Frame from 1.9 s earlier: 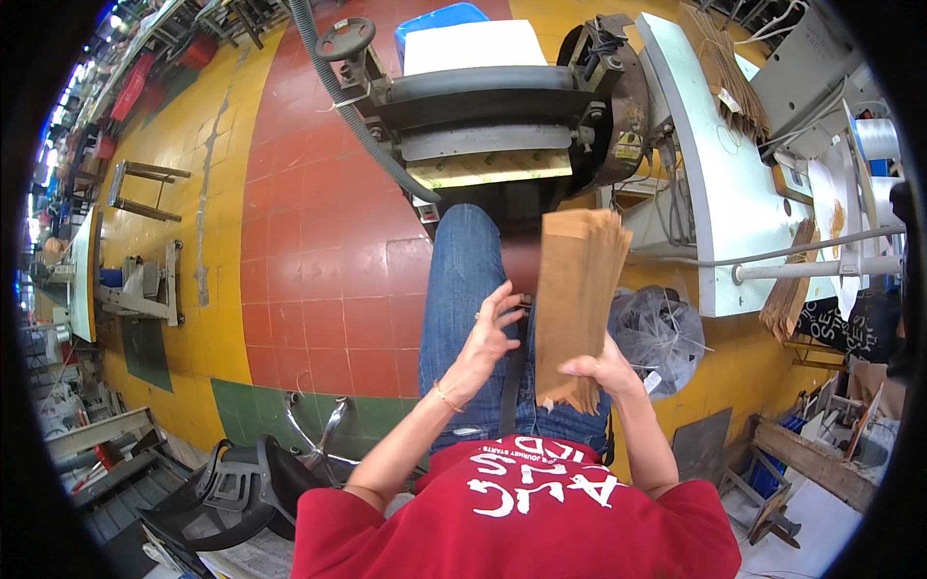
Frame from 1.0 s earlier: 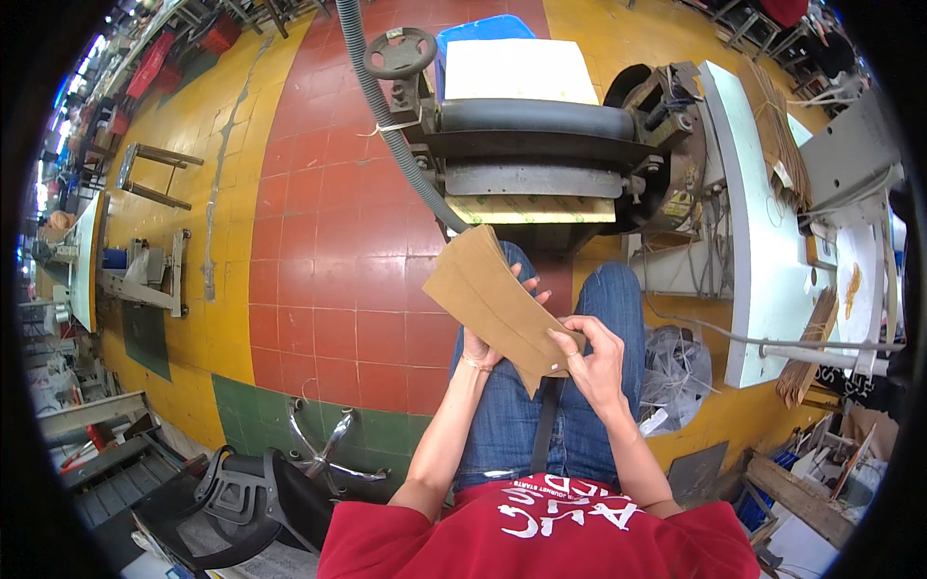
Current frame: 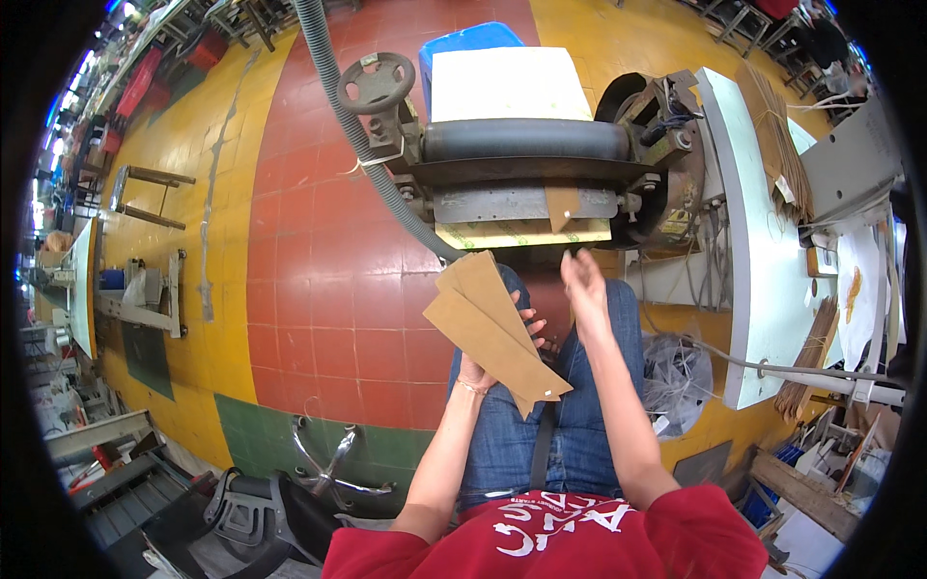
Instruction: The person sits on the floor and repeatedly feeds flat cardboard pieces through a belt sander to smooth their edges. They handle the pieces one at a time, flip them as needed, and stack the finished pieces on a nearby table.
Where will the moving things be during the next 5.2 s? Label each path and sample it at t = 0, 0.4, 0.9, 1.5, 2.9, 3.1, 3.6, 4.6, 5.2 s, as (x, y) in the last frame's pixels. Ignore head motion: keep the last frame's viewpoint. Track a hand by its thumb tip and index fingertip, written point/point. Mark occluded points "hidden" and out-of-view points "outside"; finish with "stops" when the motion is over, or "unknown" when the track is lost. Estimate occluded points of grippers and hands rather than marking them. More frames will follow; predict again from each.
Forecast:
brown cardboard strip: hidden hidden (495, 314) (563, 222) hidden hidden hidden hidden hidden
brown cardboard strip: hidden hidden hidden hidden (490, 322) (497, 325) (565, 237) (517, 78) (517, 78)
brown cardboard strip: hidden hidden hidden hidden hidden hidden hidden (500, 277) (553, 217)
left hand: (472, 322)/(514, 294) (476, 325)/(511, 292) (484, 332)/(505, 291) (490, 333)/(508, 291) (494, 329)/(512, 289) (493, 324)/(509, 289) stops
right hand: (560, 265)/(573, 255) (531, 355)/(544, 339) (564, 335)/(578, 329) (590, 238)/(588, 238) (528, 351)/(541, 322) (531, 352)/(545, 333) (576, 274)/(579, 270) (560, 316)/(567, 308) (578, 227)/(584, 220)

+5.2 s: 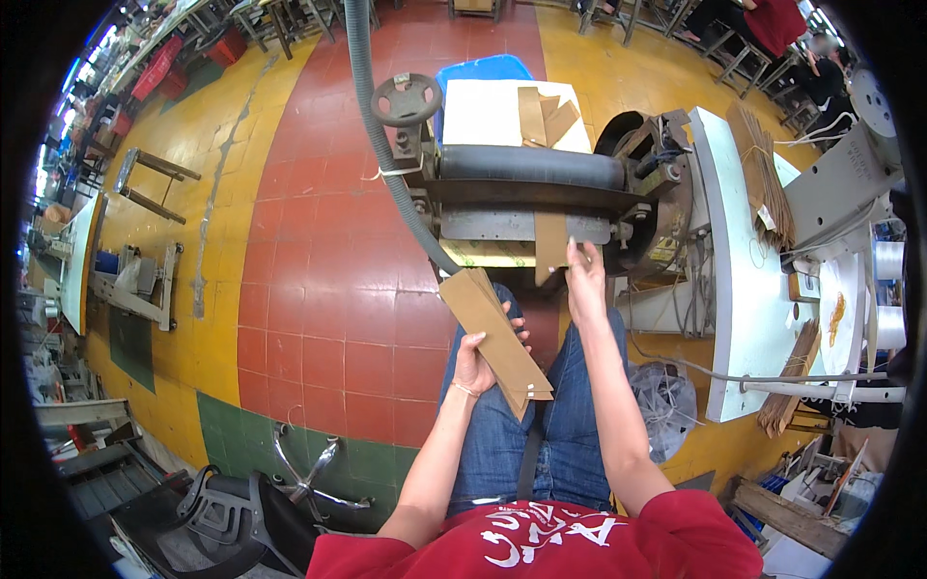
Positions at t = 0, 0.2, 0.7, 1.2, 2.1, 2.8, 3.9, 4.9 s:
brown cardboard strip: (550, 240) (563, 125) (563, 125) (563, 125) hidden hidden hidden hidden
brown cardboard strip: hidden hidden hidden (545, 251) (536, 127) hidden hidden hidden
brown cardboard strip: hidden hidden hidden hidden (492, 317) (531, 275) (526, 118) hidden
right hand: (573, 252)/(578, 246) (527, 333)/(540, 313) (523, 351)/(535, 345) (559, 291)/(564, 285) (515, 370)/(528, 346) (549, 308)/(551, 302) (547, 326)/(553, 318) (530, 365)/(540, 348)

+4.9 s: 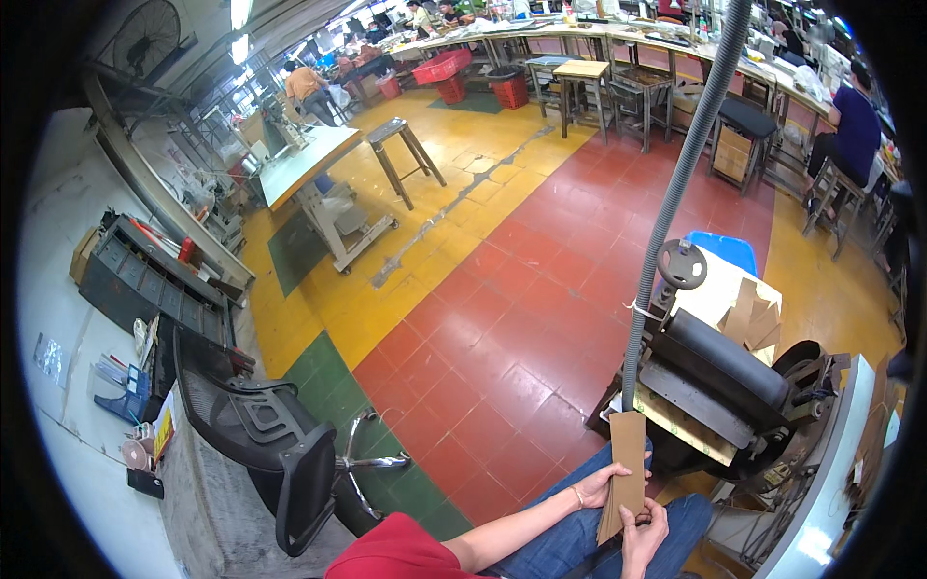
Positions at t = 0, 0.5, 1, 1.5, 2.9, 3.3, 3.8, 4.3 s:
brown cardboard strip: hidden (675, 433) (685, 437) (733, 325) hidden hidden hidden hidden
brown cardboard strip: hidden hidden hidden (627, 465) (722, 296) stops
brown cardboard strip: hidden hidden hidden hidden hidden (625, 465) (724, 437) (678, 434)
left hand: (629, 469)/(649, 453) (625, 456)/(647, 454) (621, 458)/(645, 453) (622, 464)/(640, 454) (614, 449)/(641, 452) (624, 460)/(640, 452) (613, 451)/(640, 452) (615, 451)/(642, 453)
right hand: (625, 511)/(641, 503) (676, 486)/(679, 486) (682, 464)/(684, 458) (615, 500)/(638, 490) (629, 495)/(641, 487) (624, 506)/(639, 500) (696, 473)/(706, 472) (671, 462)/(674, 458)

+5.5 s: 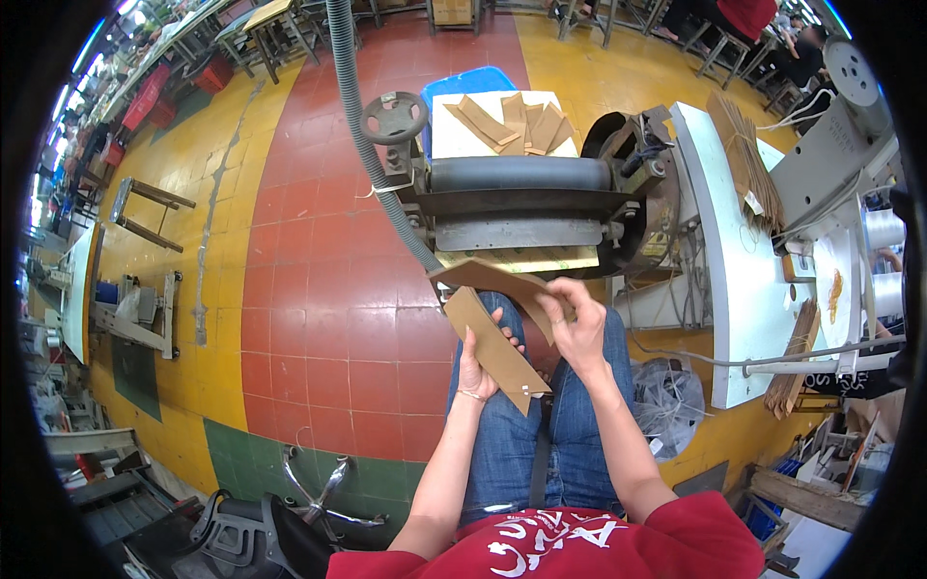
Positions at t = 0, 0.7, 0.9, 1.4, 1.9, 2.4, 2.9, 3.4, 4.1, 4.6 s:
brown cardboard strip: (503, 285) (496, 125) (496, 125) (496, 125) (496, 125) hidden hidden hidden hidden hidden
brown cardboard strip: hidden hidden (500, 331) (533, 257) (528, 235) (497, 123) (497, 123) hidden hidden hidden
brown cardboard strip: hidden hidden hidden hidden hidden (512, 291) (536, 281) (517, 140) hidden hidden
brown cardboard strip: hidden hidden hidden hidden hidden hidden hidden (513, 326) (520, 135) hidden
brown cardboard strip: hidden hidden hidden hidden hidden hidden hidden hidden (527, 287) (511, 159)
left hand: (465, 328)/(499, 312) (481, 330)/(506, 311) (501, 332)/(515, 316) (473, 328)/(505, 313) (494, 329)/(514, 319) (491, 328)/(507, 318) (487, 328)/(512, 312) (504, 334)/(511, 327) (482, 329)/(502, 316) (483, 330)/(502, 319)
right hand: (543, 300)/(549, 290) (526, 310)/(547, 284) (527, 367)/(540, 344) (556, 293)/(564, 284) (548, 256)/(558, 252) (540, 329)/(545, 320) (548, 299)/(539, 300) (545, 355)/(544, 348) (545, 327)/(541, 328) (532, 316)/(540, 309)

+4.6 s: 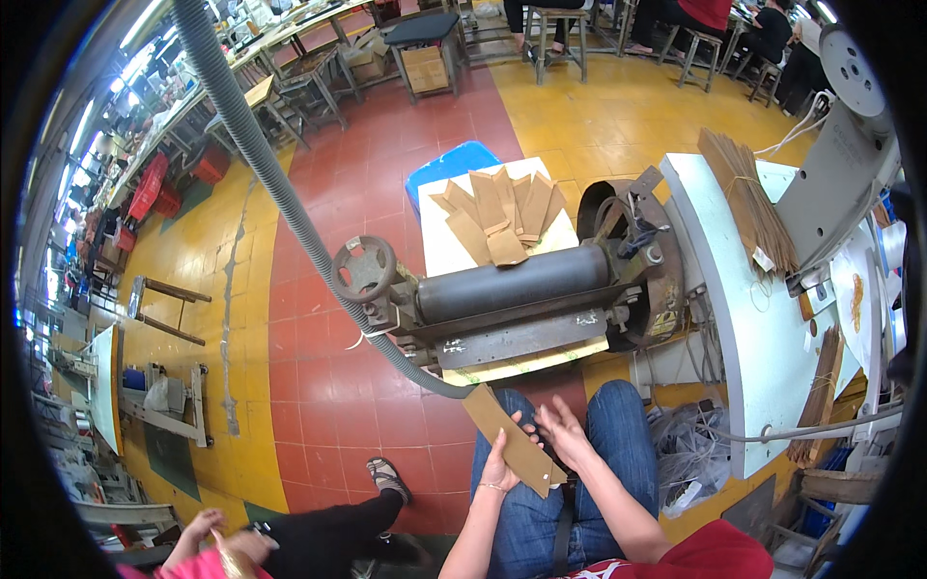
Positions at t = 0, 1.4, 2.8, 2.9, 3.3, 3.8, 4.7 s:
brown cardboard strip: hidden hidden hidden hidden (501, 405) (538, 351) hidden
right hand: (547, 407)/(556, 393) (538, 444)/(561, 410) (539, 377)/(564, 357) (543, 419)/(560, 399) (554, 430)/(556, 418) (552, 365)/(549, 365) (565, 392)/(561, 388)

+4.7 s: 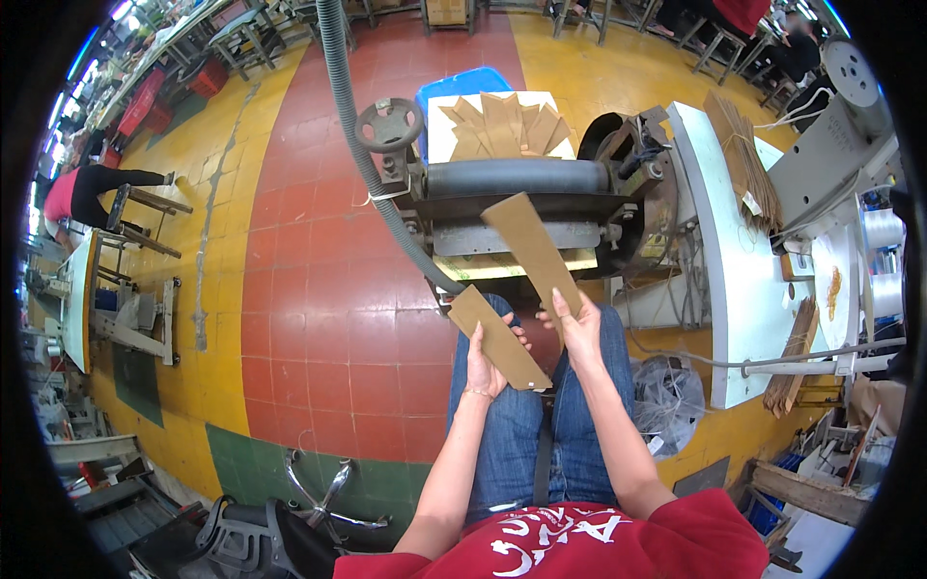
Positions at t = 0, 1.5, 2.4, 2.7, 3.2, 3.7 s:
brown cardboard strip: hidden (501, 342) (509, 278) (654, 302) (533, 258) (505, 135)
right hand: (555, 296)/(551, 294) (536, 304)/(533, 309) (586, 355)/(588, 341) (628, 307)/(620, 298) (550, 278)/(546, 283) (537, 140)/(536, 137)

